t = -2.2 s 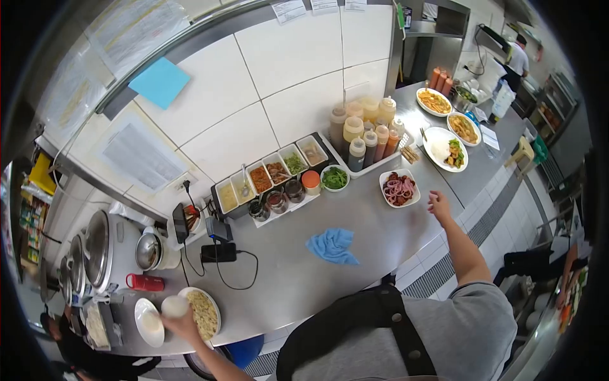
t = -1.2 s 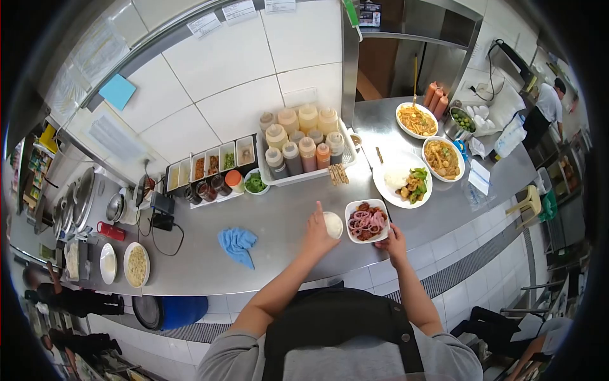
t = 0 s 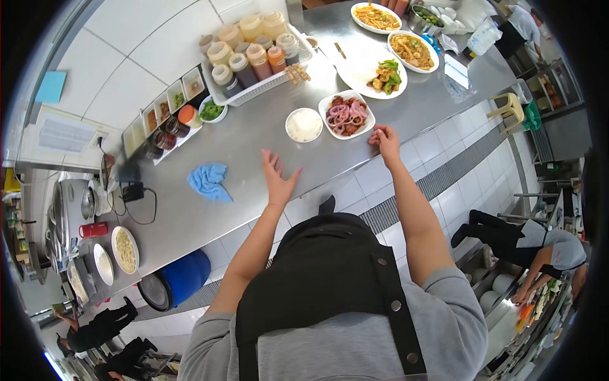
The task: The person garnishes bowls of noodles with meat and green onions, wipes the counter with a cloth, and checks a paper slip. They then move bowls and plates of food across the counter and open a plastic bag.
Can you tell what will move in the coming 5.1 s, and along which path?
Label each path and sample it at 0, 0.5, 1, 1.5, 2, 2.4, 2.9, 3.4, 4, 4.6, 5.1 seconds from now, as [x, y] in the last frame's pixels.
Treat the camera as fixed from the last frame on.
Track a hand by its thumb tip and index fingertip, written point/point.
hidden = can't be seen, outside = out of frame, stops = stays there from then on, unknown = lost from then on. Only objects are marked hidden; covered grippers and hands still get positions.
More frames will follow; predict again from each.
square bowl of meat and red onions: [346, 115] [346, 115] [346, 115] [346, 115] [346, 115] [346, 115] [346, 115] [346, 115] [345, 111] [348, 44] [328, 25]
white plate of rice and stir-fried vegetables: [372, 72] [372, 72] [372, 72] [372, 72] [372, 72] [372, 72] [372, 72] [373, 75] [391, 88] [407, 98] [388, 97]
wooden clothespin: hidden hidden hidden hidden [290, 91] [320, 94] hidden hidden [317, 99] [325, 32] [307, 15]
left hand: [299, 171]/[264, 151] [265, 276]/[248, 263] [267, 288]/[267, 288] [295, 83]/[296, 82] [294, 95]/[294, 94] [321, 83]/[319, 86] [330, 90]/[330, 91] [341, 82]/[331, 93] [334, 130]/[334, 129] [342, 51]/[343, 55] [341, 45]/[339, 45]
right hand: [379, 129]/[375, 128] [349, 267]/[356, 262] [365, 282]/[366, 282] [387, 268]/[387, 266] [445, 254]/[444, 254] [429, 182]/[428, 181] [422, 93]/[418, 90] [405, 78]/[400, 78] [423, 94]/[421, 95] [438, 107]/[436, 107] [420, 98]/[416, 98]

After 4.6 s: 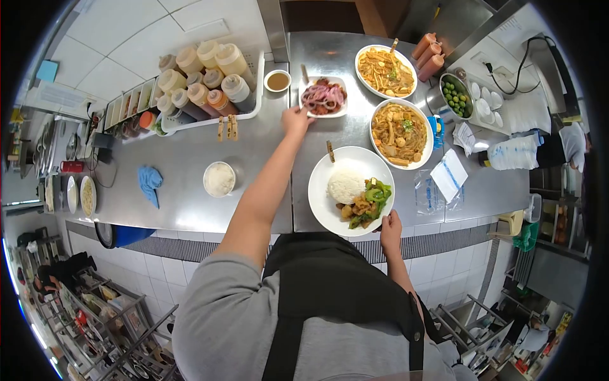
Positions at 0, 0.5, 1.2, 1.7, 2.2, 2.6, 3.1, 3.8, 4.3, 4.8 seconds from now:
small bowl of white rice: [220, 179] [220, 179] [229, 187] [324, 97] [319, 95] [319, 95] [312, 93] [312, 88] stops
square bowl of meat and red onions: [324, 97] [320, 59] stops
white plate of rice and stir-fried vegetables: [351, 190] [327, 181] [314, 171] stops
wooden clothespin: [304, 73] [309, 38] stops
small white sauce cup: hidden hidden hidden hidden hidden hidden hidden [506, 118] [512, 124] [518, 72]
left hand: [306, 106]/[307, 111] [288, 110]/[290, 106] [242, 199]/[210, 165] [331, 112]/[309, 70] [319, 137]/[291, 103] [257, 205]/[229, 203] [256, 204]/[231, 206] [254, 201]/[233, 201] [245, 168]/[223, 165] [225, 212]/[206, 219]
right hand: [384, 216]/[381, 215] [365, 199]/[362, 196] [367, 172]/[363, 170] [381, 195]/[381, 191] [380, 200]/[383, 195] [368, 145]/[366, 140] [334, 75]/[329, 86] [360, 64]/[352, 71] [500, 117]/[505, 114] [485, 112]/[486, 111]

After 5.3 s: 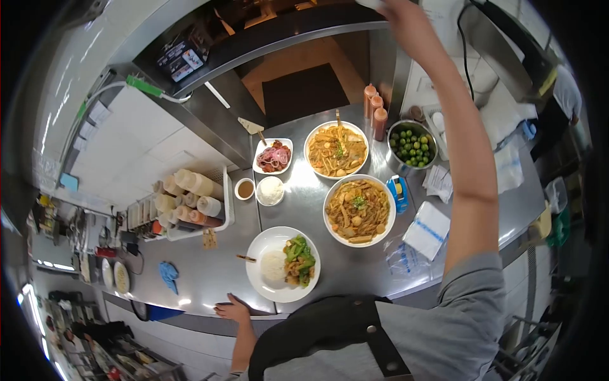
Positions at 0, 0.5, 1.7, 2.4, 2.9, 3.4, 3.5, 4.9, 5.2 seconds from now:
pair of paper order slips: hidden hidden [93, 123] [93, 123] [92, 124] [95, 134] [135, 167] [297, 304] [294, 305]
single paper order slip: hidden hidden [80, 145] [80, 145] [80, 145] [80, 145] [80, 145] [94, 123] [102, 107]
left hand: [229, 294]/[215, 305] [229, 296]/[215, 305] [213, 284]/[200, 294] [105, 113]/[100, 125] [94, 126]/[96, 133] [100, 148]/[100, 145] [131, 180]/[129, 171] [118, 133]/[96, 123] [130, 109]/[103, 102]
right hand: [386, 15]/[381, 3] [405, 34]/[401, 21] [452, 178]/[458, 166] [411, 334]/[427, 330] [375, 352]/[392, 353] [374, 338]/[388, 336] [370, 333]/[382, 331] [301, 314]/[298, 306] [298, 316]/[294, 309]

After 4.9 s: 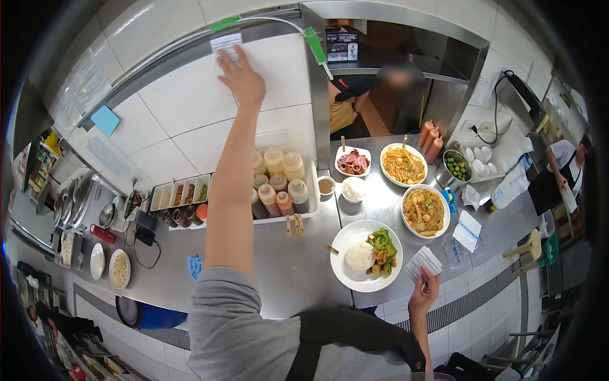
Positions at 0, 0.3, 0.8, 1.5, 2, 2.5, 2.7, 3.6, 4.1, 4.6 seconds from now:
pair of paper order slips: [423, 264] [421, 266] [450, 274] [494, 183] [466, 194] [472, 195] stops
single paper order slip: [226, 46] [263, 33] hidden hidden hidden hidden hidden hidden hidden hidden
blue cleaning cloth: [195, 267] [195, 267] [195, 267] [195, 267] [195, 267] [195, 267] [195, 267] [233, 284] [306, 318] [448, 272]
left hand: [248, 72]/[235, 46] [294, 54]/[274, 30] [354, 180]/[340, 150] [457, 255]/[467, 237] [447, 250]/[451, 232] [282, 290]/[273, 287] [240, 295]/[229, 295] [234, 287]/[227, 284] [291, 318]/[279, 320] [423, 284]/[416, 280]
right hand: [422, 277]/[423, 267] [419, 280]/[421, 270] [447, 283]/[449, 277] [491, 186]/[495, 182] [469, 198]/[473, 191] [480, 206]/[485, 198] [485, 224]/[491, 216] [383, 197]/[391, 169] [391, 191]/[385, 148] [435, 226]/[423, 188]

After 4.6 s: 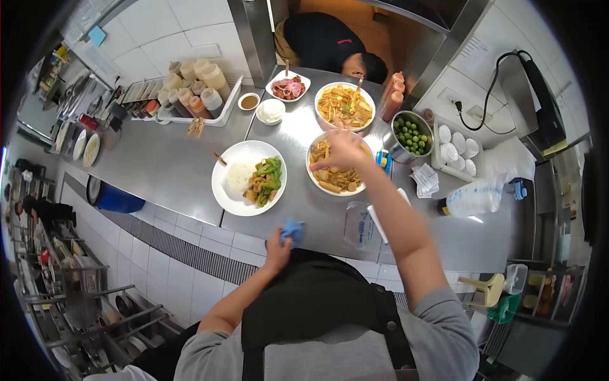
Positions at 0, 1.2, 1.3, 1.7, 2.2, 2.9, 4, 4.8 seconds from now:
blue cleaning cloth: [292, 232] [463, 238] [471, 235] [528, 230] stops
translucent plastic bag with blue print: [393, 215] [393, 215] [393, 215] [414, 214] [425, 221] [432, 196] [453, 236] [475, 248]
left hand: [289, 237]/[285, 228] [398, 230]/[400, 217] [402, 227]/[403, 215] [419, 229]/[422, 227] [438, 231]/[440, 224] [445, 189]/[437, 172] [469, 228]/[469, 218] [487, 230]/[483, 232]
right hand: [316, 175]/[321, 125] [452, 235]/[457, 234] [451, 234]/[458, 229] [441, 242]/[449, 222] [437, 241]/[443, 208] [471, 218]/[466, 212] [486, 218]/[487, 211] [512, 222]/[509, 224]

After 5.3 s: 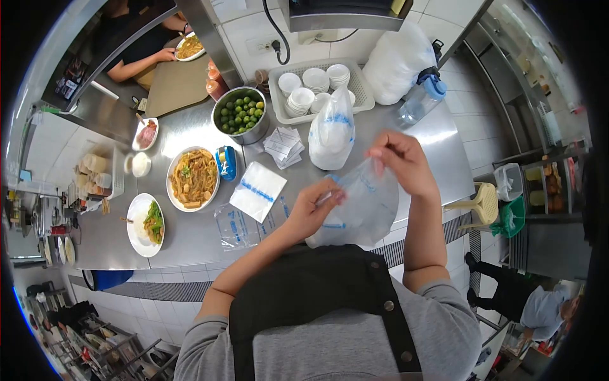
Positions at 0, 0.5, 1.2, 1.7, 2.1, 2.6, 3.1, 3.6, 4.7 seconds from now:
translucent plastic bag with blue print: [354, 208] [350, 163] [335, 176] [336, 170] [335, 160] stops
white takeout container wrapped in plastic: [332, 133] [332, 133] [332, 133] [332, 133] [339, 141] [335, 147] [338, 144] [341, 136] [339, 135]
left hand: [338, 193]/[338, 194] [321, 135]/[321, 139] [318, 128]/[317, 129] [313, 135]/[309, 133] [314, 134]/[310, 128] [307, 136]/[308, 130] [328, 151]/[320, 128] [321, 152]/[312, 128] [318, 147]/[307, 131]
right hand: [371, 150]/[374, 156] [334, 93]/[342, 96] [363, 123]/[360, 129] [364, 124]/[360, 126] [362, 123]/[364, 125] [361, 137]/[360, 126] [350, 149]/[352, 117] [356, 150]/[355, 121] [355, 147]/[358, 124]

